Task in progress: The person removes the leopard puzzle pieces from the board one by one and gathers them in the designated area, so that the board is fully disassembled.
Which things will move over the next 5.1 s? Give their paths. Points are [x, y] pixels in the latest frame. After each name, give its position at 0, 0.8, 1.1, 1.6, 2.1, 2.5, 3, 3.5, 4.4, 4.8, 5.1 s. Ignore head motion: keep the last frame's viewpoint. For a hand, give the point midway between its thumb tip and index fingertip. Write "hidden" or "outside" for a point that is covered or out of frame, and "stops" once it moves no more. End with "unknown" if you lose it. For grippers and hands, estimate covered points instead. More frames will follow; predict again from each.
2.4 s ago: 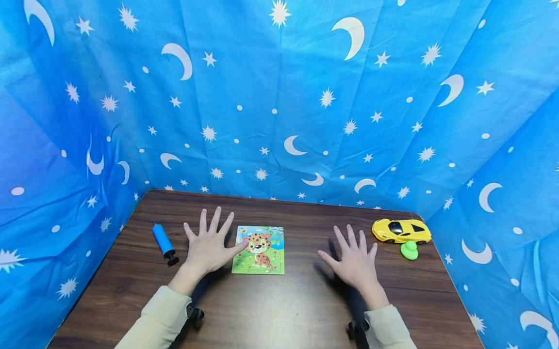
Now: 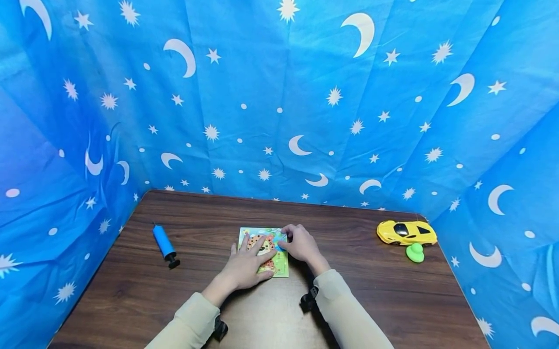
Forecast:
blue-green corner puzzle piece: [279, 237] [279, 237] [279, 236] [279, 236] [278, 235] [282, 235] [281, 234] [325, 236] [344, 242] stops
right hand: [283, 239] [283, 238] [284, 239] [285, 237] [281, 236] [281, 238] [292, 229] [334, 232] [354, 238] stops

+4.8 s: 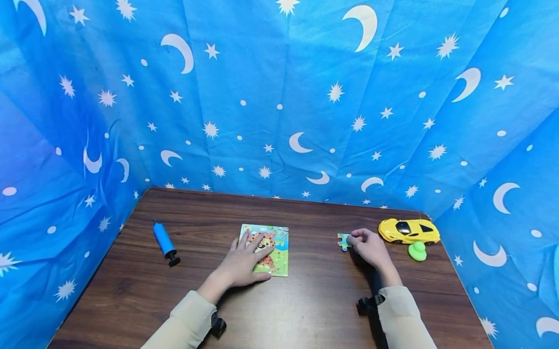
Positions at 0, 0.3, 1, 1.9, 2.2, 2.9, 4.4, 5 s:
leopard forehead puzzle piece: [265, 234] [265, 234] [265, 234] [265, 234] [265, 234] [266, 235] [277, 232] [316, 232]
right hand: [354, 235] [352, 236] [293, 235] [275, 240] [275, 240] [275, 239] [289, 230] [329, 233]

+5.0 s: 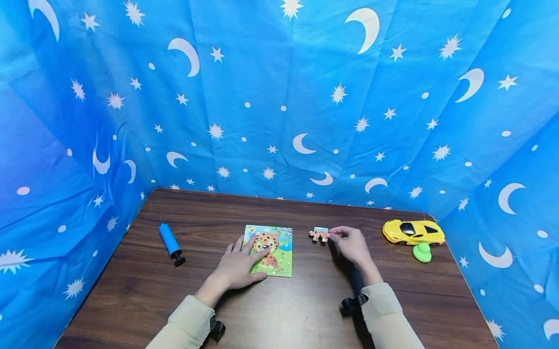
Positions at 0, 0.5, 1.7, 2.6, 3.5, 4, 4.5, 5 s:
right hand: [333, 233] [343, 236] [316, 237] [266, 242] stops

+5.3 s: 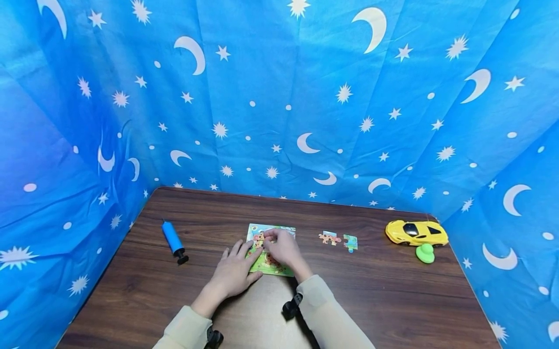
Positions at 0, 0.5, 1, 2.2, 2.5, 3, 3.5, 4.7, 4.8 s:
leopard ear corner puzzle piece: [258, 233] [257, 233] [256, 232] [257, 233] [258, 233] [277, 230] [307, 231] stops
left hand: [267, 259] [267, 259] [267, 259] [267, 259] [267, 259] [268, 259] [267, 258] [276, 268] [279, 271]
right hand: [268, 237] [264, 237] [265, 236] [265, 239] [265, 237] [287, 232] [315, 234] [299, 245] [295, 247]

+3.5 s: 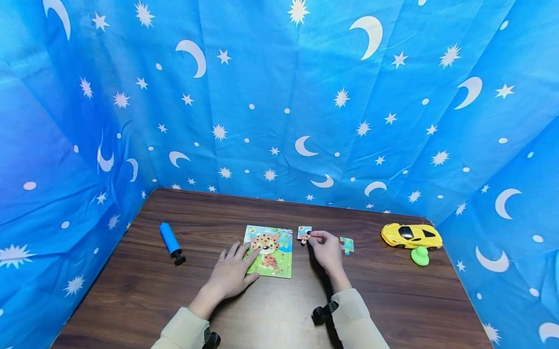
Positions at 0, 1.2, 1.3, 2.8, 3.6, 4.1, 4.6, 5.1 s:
green-blue edge puzzle piece: [283, 252] [283, 252] [283, 252] [283, 251] [287, 249] [332, 258] [349, 263] [347, 263]
left hand: [265, 260] [274, 270] [276, 273] unknown
right hand: [312, 236] [296, 246] [292, 248] [291, 246] [300, 242] [343, 253] [361, 258] [360, 256]

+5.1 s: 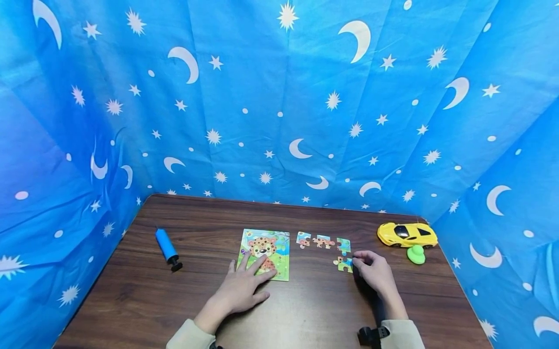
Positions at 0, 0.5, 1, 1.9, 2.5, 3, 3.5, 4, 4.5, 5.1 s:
leopard face puzzle piece: [265, 253] [265, 253] [265, 253] [265, 253] [265, 253] [265, 253] [267, 252] [285, 250] [319, 256] [323, 260]
right hand: [357, 257] [333, 252] [290, 252] [272, 254] [271, 253] [274, 249] [277, 247] [298, 247] [329, 254] [335, 257]

